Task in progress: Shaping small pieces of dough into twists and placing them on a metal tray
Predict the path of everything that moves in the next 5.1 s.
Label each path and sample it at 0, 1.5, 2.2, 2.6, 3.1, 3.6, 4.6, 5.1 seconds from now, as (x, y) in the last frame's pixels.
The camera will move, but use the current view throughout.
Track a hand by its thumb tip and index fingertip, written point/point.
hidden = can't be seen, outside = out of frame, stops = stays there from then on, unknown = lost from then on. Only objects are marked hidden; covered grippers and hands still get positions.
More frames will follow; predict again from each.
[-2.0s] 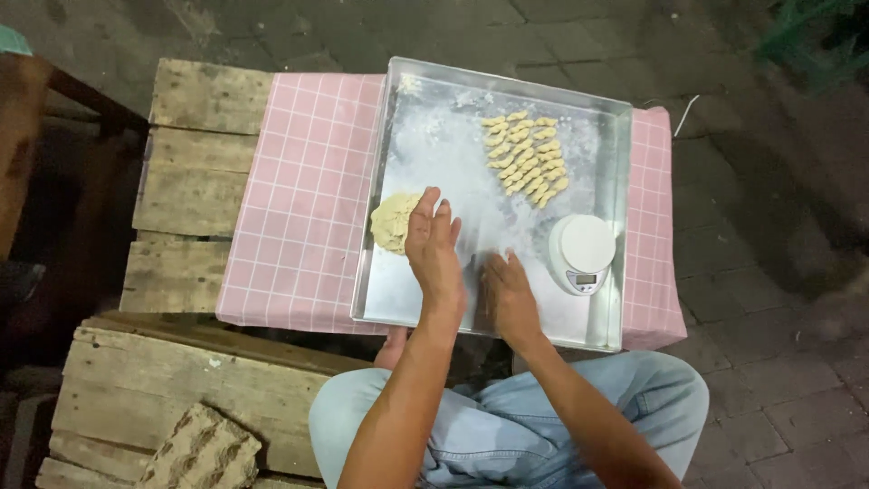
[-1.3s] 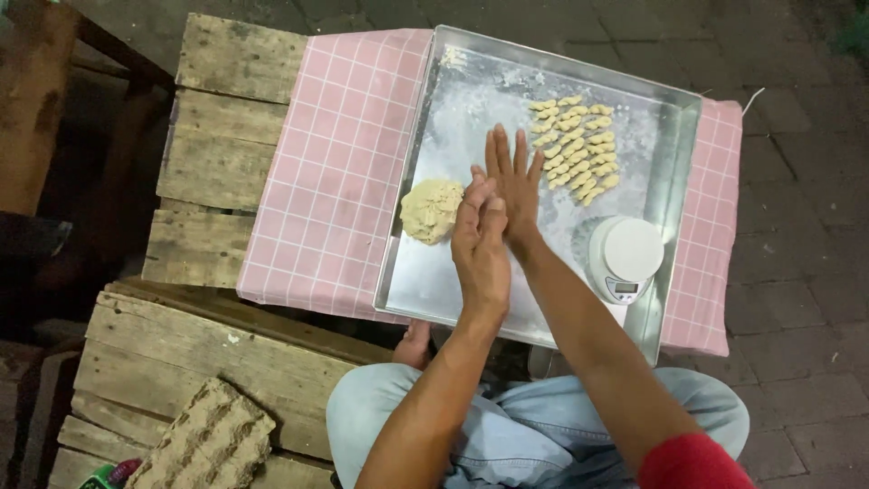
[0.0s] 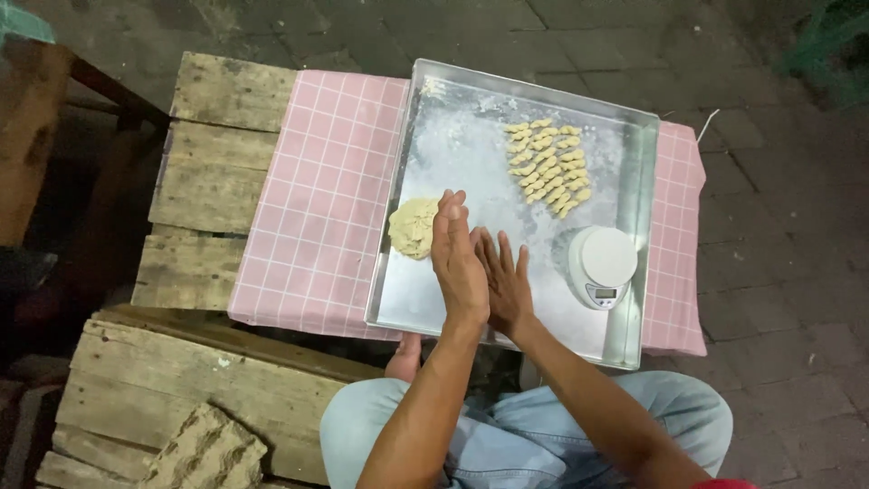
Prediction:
small dough strip: hidden hidden hidden hidden hidden hidden (503, 238) (498, 260)
left hand: (453, 208)/(455, 193) (540, 189)/(506, 159) (539, 182)/(490, 154) (530, 235)/(487, 207) (512, 130)/(483, 96) (546, 200)/(483, 165) (506, 251)/(504, 221) (487, 280)/(462, 253)
right hand: (476, 288)/(475, 245) (655, 272)/(669, 262) (646, 266)/(659, 256) (641, 263)/(653, 254) (637, 257)/(650, 247) (641, 261)/(653, 254) (645, 263)/(658, 257) (680, 285)/(702, 285)

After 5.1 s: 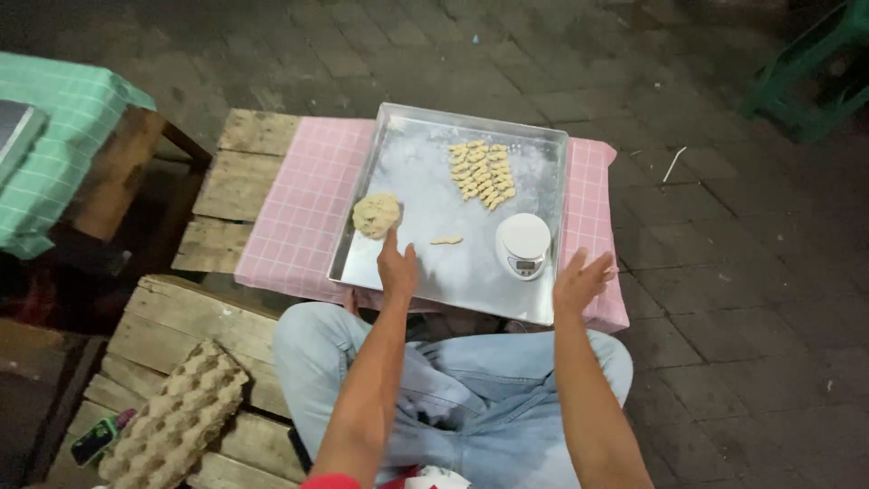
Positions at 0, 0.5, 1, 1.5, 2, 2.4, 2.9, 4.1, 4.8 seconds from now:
small dough strip: (445, 242) (445, 242) (445, 242) (445, 242) (446, 255) (442, 250) hidden hidden (444, 265)
left hand: (412, 247)/(394, 229) (394, 272)/(383, 258) (407, 277)/(406, 265) (415, 294)/(418, 297) (431, 258)/(432, 242) (425, 246)/(430, 242) (435, 244)/(434, 219) (432, 256)/(437, 230) (426, 260)/(430, 259)
right hand: (583, 250)/(607, 252) (577, 310)/(599, 302) (511, 343)/(517, 324) (486, 315)/(490, 304) (451, 266)/(455, 245) (443, 242)/(439, 237) (430, 242)/(441, 222) (434, 247)/(443, 231) (447, 261)/(449, 257)

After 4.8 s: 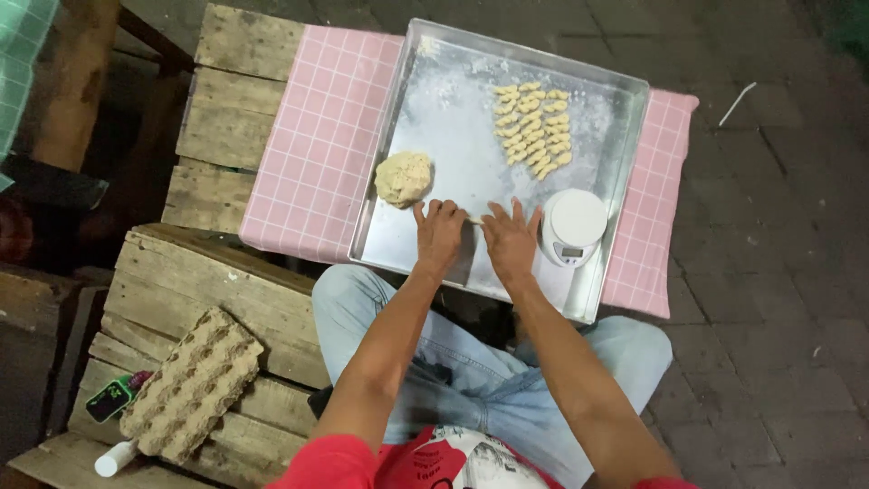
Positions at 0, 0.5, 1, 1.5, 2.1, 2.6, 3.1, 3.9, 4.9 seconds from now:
small dough strip: (474, 220) (473, 218) (472, 215) (475, 204) (467, 195) (468, 210) hidden hidden (475, 213)
left hand: (459, 220)/(463, 219) (470, 211)/(473, 179) (465, 245)/(462, 214) (456, 207)/(461, 205) (460, 225)/(459, 192) (447, 220)/(459, 199) (459, 240)/(460, 207) (471, 198)/(470, 171) (455, 215)/(462, 209)
right hand: (482, 222)/(484, 217) (473, 201)/(480, 178) (480, 247)/(484, 219) (492, 203)/(489, 199) (464, 223)/(472, 194) (475, 227)/(477, 203) (465, 232)/(469, 207) (478, 196)/(480, 170) (487, 216)/(487, 207)

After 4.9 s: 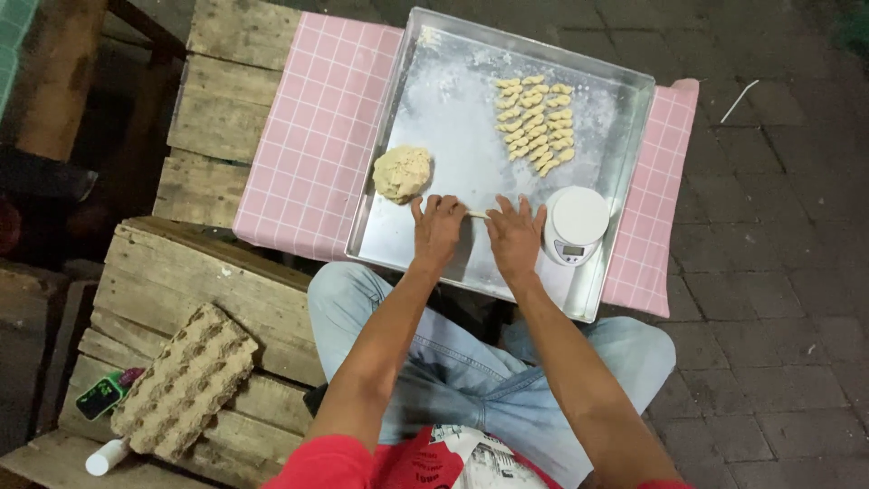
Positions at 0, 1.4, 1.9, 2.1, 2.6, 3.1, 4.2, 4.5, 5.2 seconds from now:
small dough strip: (477, 213) hidden (474, 215) (473, 219) (481, 191) hidden (482, 193) (481, 197) (479, 207)
left hand: (456, 216)/(463, 209) (469, 230)/(471, 197) (465, 246)/(461, 213) (462, 247)/(455, 218) (460, 188)/(462, 189) (473, 211)/(473, 180) (463, 196)/(465, 192) (473, 212)/(476, 171) (471, 237)/(463, 206)
right hand: (489, 218)/(489, 208) (469, 226)/(479, 197) (477, 246)/(486, 216) (483, 246)/(488, 222) (495, 193)/(496, 186) (475, 208)/(486, 183) (497, 196)/(498, 187) (478, 194)/(484, 170) (483, 241)/(495, 211)

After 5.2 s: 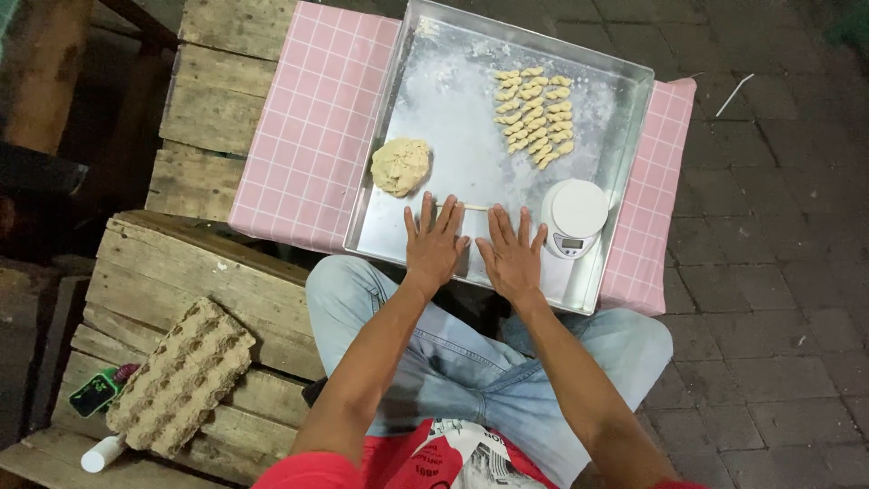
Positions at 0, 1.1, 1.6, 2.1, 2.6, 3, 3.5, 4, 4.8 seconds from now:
small dough strip: (475, 208) hidden (482, 204) (484, 225) (481, 224) (488, 183) (485, 184) (506, 237) (479, 216)
left hand: (467, 238)/(459, 207) (478, 205)/(479, 169) (479, 237)/(470, 201) (480, 259)/(464, 226) (461, 224)/(460, 224) (477, 192)/(483, 158) (457, 187)/(459, 185) (480, 232)/(482, 221) (454, 215)/(455, 208)
right hand: (480, 242)/(491, 211) (477, 190)/(486, 166) (482, 233)/(495, 204) (487, 261)/(502, 231) (500, 227)/(502, 220) (493, 189)/(497, 159) (506, 194)/(510, 183) (533, 245)/(535, 232) (501, 220)/(504, 214)

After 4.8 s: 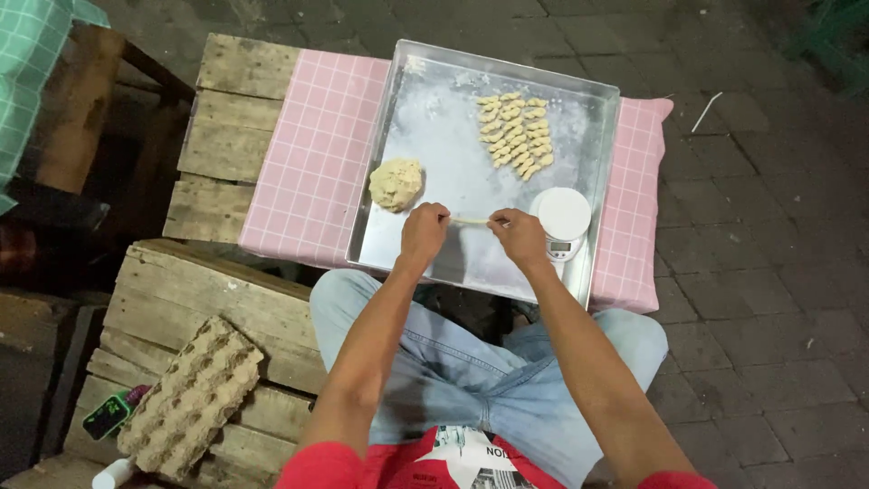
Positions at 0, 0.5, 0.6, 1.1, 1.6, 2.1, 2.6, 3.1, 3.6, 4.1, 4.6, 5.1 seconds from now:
small dough strip: (470, 220) (468, 220) (469, 220) (473, 220) (472, 206) (473, 208) (472, 210) (471, 211) (472, 214) (473, 222) (493, 292) (475, 334)
left hand: (445, 219)/(447, 213) (440, 222)/(442, 218) (441, 218)/(443, 214) (447, 225)/(449, 209) (466, 225)/(468, 194) (465, 227)/(463, 197) (462, 234)/(456, 203) (464, 244)/(463, 211) (461, 242)/(462, 211) (455, 227)/(456, 224) (490, 297)/(494, 290) (472, 354)/(478, 335)
right hand: (490, 223)/(493, 218) (493, 222)/(497, 219) (494, 226)/(497, 222) (495, 229)/(497, 217) (468, 220)/(480, 196) (471, 225)/(486, 194) (473, 233)/(488, 202) (467, 240)/(475, 210) (467, 241)/(477, 211) (514, 285)/(522, 265) (505, 295)/(502, 289) (484, 329)/(491, 321)

